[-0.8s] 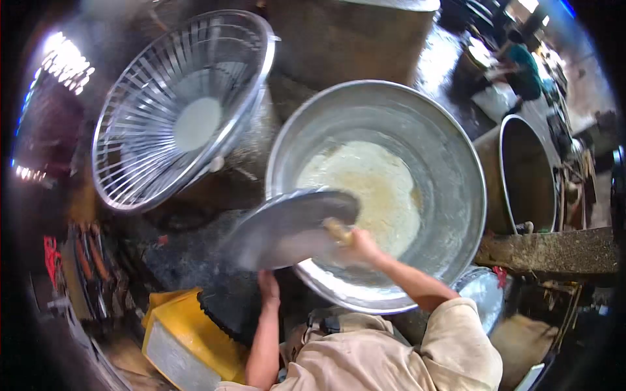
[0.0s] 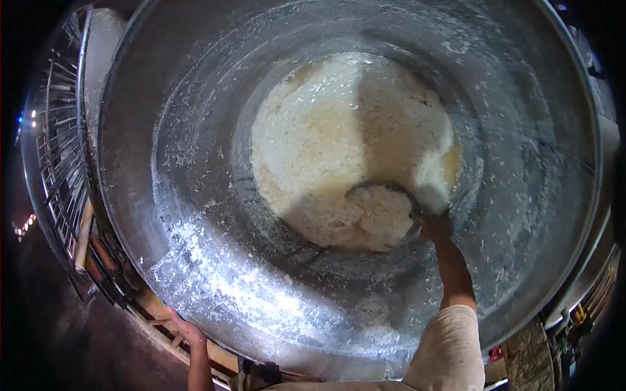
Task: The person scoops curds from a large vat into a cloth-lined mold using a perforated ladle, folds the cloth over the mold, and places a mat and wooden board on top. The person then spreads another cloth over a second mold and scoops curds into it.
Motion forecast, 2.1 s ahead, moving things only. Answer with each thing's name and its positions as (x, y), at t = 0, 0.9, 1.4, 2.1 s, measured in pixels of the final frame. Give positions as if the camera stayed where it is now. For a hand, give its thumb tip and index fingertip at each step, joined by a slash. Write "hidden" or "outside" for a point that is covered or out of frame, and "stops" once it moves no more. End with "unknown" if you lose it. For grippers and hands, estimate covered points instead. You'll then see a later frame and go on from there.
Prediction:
round perforated metal ladle with wooden handle: (379, 215) (378, 262) outside (230, 380)
scoop of white curds: (379, 217) (377, 263) outside (230, 380)
left hand: (168, 310)/(175, 296) (226, 287)/(230, 270) outside/(299, 384) (278, 390)/(281, 379)
right hand: (426, 227)/(422, 213) (443, 316)/(448, 314) outside (255, 389)/(257, 387)

